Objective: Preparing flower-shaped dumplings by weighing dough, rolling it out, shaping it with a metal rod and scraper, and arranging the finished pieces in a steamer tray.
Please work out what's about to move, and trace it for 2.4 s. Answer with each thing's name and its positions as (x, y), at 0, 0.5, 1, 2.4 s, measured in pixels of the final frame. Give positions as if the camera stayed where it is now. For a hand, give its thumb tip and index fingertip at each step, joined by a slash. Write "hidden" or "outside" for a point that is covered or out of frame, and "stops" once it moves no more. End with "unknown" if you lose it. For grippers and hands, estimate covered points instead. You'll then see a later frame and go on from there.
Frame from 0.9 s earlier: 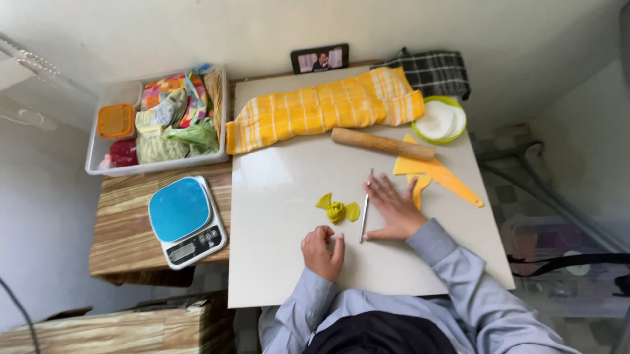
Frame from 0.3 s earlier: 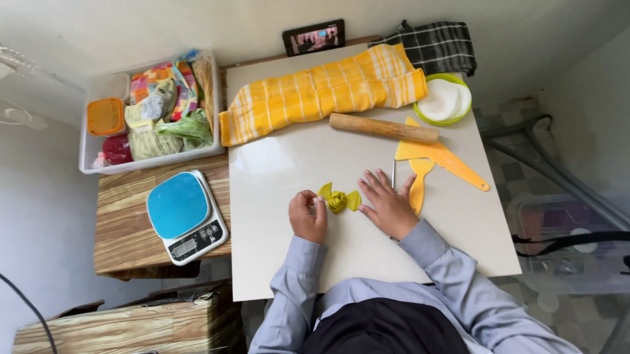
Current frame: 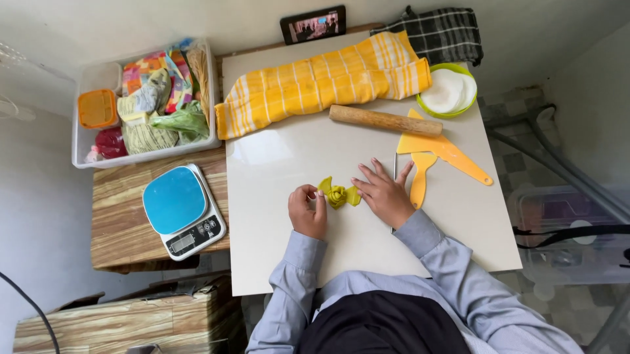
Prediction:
left hand: (318, 191)/(316, 192) (317, 192)/(316, 192) (320, 193)/(318, 193) (350, 214)/(335, 214)

